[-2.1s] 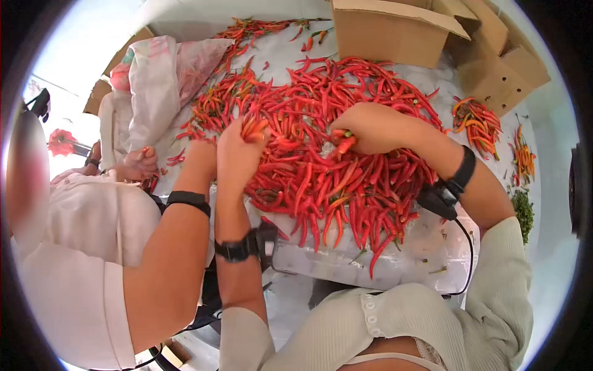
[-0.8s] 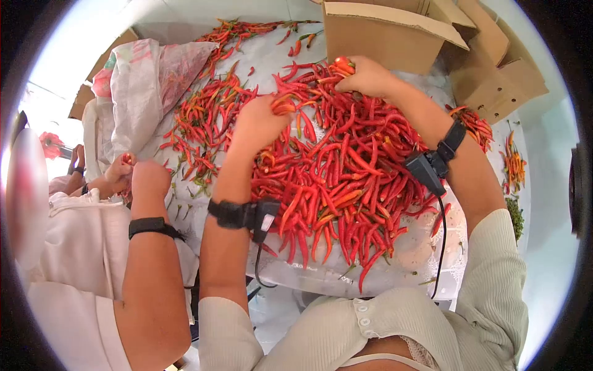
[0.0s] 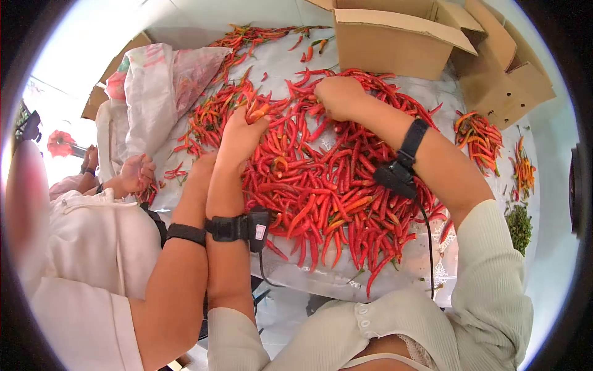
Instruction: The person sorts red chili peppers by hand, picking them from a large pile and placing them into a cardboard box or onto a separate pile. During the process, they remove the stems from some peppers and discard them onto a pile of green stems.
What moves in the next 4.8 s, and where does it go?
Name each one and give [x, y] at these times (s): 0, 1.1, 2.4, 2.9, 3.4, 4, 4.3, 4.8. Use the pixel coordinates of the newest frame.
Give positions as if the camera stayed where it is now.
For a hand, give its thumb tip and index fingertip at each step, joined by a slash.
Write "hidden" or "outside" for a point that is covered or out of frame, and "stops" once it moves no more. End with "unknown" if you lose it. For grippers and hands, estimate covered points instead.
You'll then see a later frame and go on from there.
bunch of orange-red chili peppers: [257, 111] [276, 108] [292, 100] [432, 182] [482, 200] [501, 158] [503, 158] hidden
bunch of red and orange chili peppers: [322, 96] [343, 81] [462, 144] [456, 178] [487, 202] [502, 159] [504, 159] hidden
left hand: [269, 118]/[263, 116] [288, 120]/[282, 112] [305, 115]/[287, 109] [431, 176]/[438, 176] [487, 180]/[496, 193] [506, 124]/[513, 128] [504, 112]/[498, 124] [477, 216]/[480, 189]
right hand: [330, 107]/[326, 102] [342, 98]/[347, 94] [444, 143]/[443, 151] [456, 182]/[445, 176] [484, 197]/[487, 186] [515, 140]/[503, 135] [529, 135]/[515, 131] [511, 164]/[512, 155]

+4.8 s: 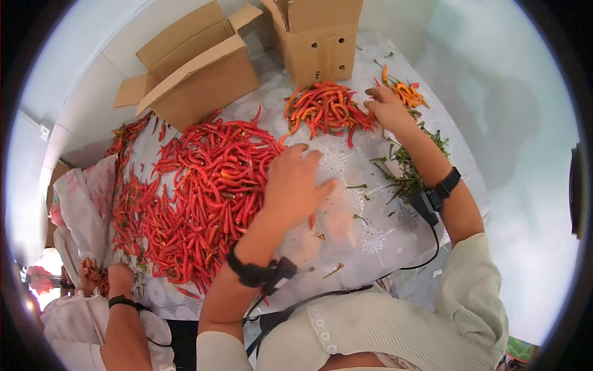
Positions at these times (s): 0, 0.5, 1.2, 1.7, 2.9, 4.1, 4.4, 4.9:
handful of dark red chili peppers: hidden hidden hidden hidden [232, 184] [215, 190] [211, 162] [203, 159]
left hand: [328, 182]/[316, 155] [285, 205]/[282, 185] [182, 235]/[172, 229] [206, 225]/[186, 206] [212, 219]/[202, 211] [180, 208]/[173, 199] [205, 205]/[197, 195] [162, 226]/[149, 219]
right hand: [364, 103]/[367, 93] [318, 124]/[309, 116] [306, 143]/[301, 140] [222, 194]/[208, 184] [236, 190]/[233, 184] [221, 196]/[212, 187] [211, 168]/[213, 161] [195, 152]/[194, 148]

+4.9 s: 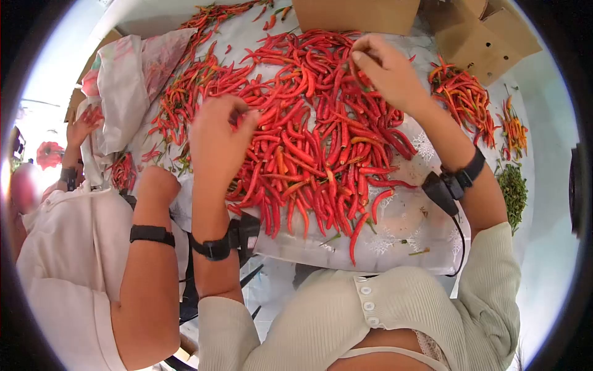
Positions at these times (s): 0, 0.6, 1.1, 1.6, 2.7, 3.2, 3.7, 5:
handful of orange chili peppers: hidden [240, 133] [262, 161] [275, 147] [240, 145] [292, 155] [280, 153] hidden
handful of dark red chili peppers: [358, 70] [325, 116] [322, 114] hidden [355, 108] [391, 148] [372, 127] [371, 168]
left hand: [257, 121]/[240, 106] [239, 129]/[237, 124] [273, 168]/[264, 161] [278, 158]/[269, 141] [245, 150]/[241, 143] [298, 165]/[295, 145] [293, 171]/[287, 149] [268, 138]/[268, 125]
right hand: [355, 57]/[350, 53] [308, 130]/[314, 123] [333, 118]/[328, 113] [316, 166]/[308, 148] [341, 102]/[345, 92] [386, 172]/[379, 150] [371, 136]/[371, 122] [372, 177]/[365, 166]

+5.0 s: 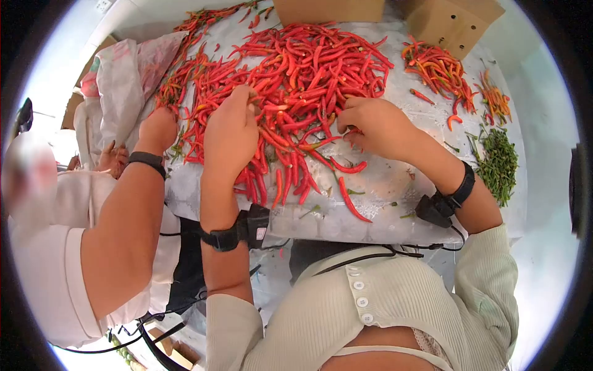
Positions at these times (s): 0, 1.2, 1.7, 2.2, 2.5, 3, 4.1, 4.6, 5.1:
handful of orange chili peppers: hidden hidden hidden hidden hidden [210, 78] [212, 118] [173, 105] [196, 103]
handful of dark red chili peppers: [350, 130] [361, 102] [349, 81] [344, 122] [310, 72] [284, 42] [355, 49] [317, 41] [360, 42]
left hand: [251, 106]/[251, 96] [330, 192]/[324, 165] [329, 176]/[330, 147] [298, 140]/[292, 134] [244, 88]/[230, 84] [215, 80]/[213, 85] [220, 123]/[212, 115] [183, 106]/[181, 100] [195, 108]/[187, 108]
right hand: [352, 139]/[344, 128] [354, 112]/[354, 100] [344, 88]/[345, 79] [349, 135]/[345, 119] [298, 80]/[317, 79] [279, 43]/[277, 50] [353, 52]/[359, 47] [308, 41]/[319, 50] [357, 45]/[351, 48]

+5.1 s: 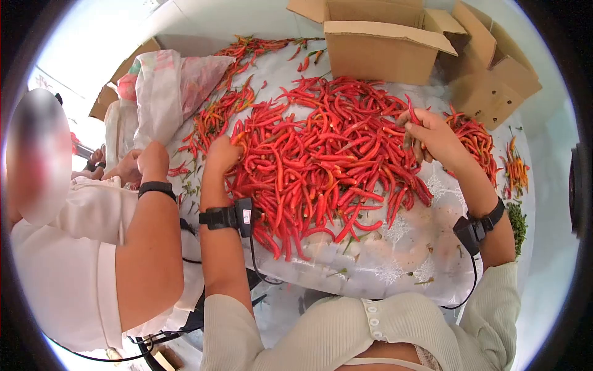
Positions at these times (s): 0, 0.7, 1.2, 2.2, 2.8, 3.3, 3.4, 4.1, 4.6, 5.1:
handful of orange chili peppers: [238, 141] [216, 111] [247, 131] [334, 166] [407, 227] [446, 246] [449, 249] [471, 248] [488, 233] [496, 199]
handful of dark red chili peppers: [411, 122] [392, 101] [364, 112] [394, 186] [427, 218] [464, 217] [474, 218] [485, 236] [479, 228] [491, 191]
left hand: [237, 146]/[228, 144] [228, 122]/[230, 116] [252, 139]/[248, 137] [341, 151]/[332, 138] [395, 202]/[399, 178] [414, 189]/[435, 182] [418, 188]/[440, 183] [448, 205]/[455, 196] [454, 218]/[454, 207] [431, 271]/[433, 260]
right hand: [408, 127]/[401, 126] [382, 105]/[387, 108] [358, 125]/[362, 118] [375, 179]/[365, 174] [404, 203]/[410, 192] [443, 201]/[445, 192] [451, 201]/[450, 192] [457, 232]/[455, 222] [453, 232]/[458, 221] [482, 183]/[486, 171]

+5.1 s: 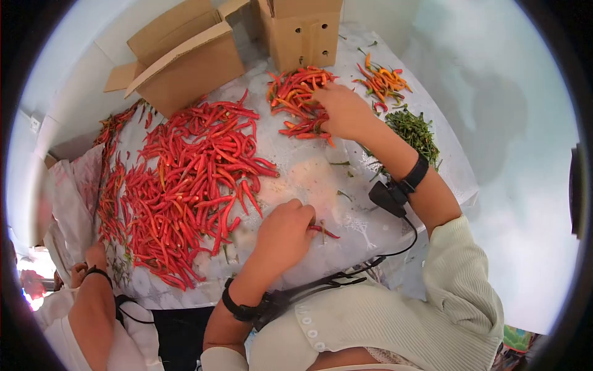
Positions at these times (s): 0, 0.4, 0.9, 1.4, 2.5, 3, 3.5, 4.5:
curved dark red chili pepper: [321, 229] [311, 134] hidden hidden hidden hidden hidden hidden
left hand: [314, 233]/[307, 223] [306, 140]/[298, 130] [299, 194]/[292, 177] [275, 188]/[267, 170] [184, 205]/[160, 187] [144, 219]/[136, 213] [208, 218]/[202, 205] [233, 200]/[234, 189]
right hand: [326, 118]/[322, 104] [334, 111]/[331, 107] [329, 122]/[322, 110] [330, 102]/[326, 95] [220, 168]/[206, 149] [250, 172]/[241, 170] [247, 188]/[245, 181] [228, 150]/[228, 141]

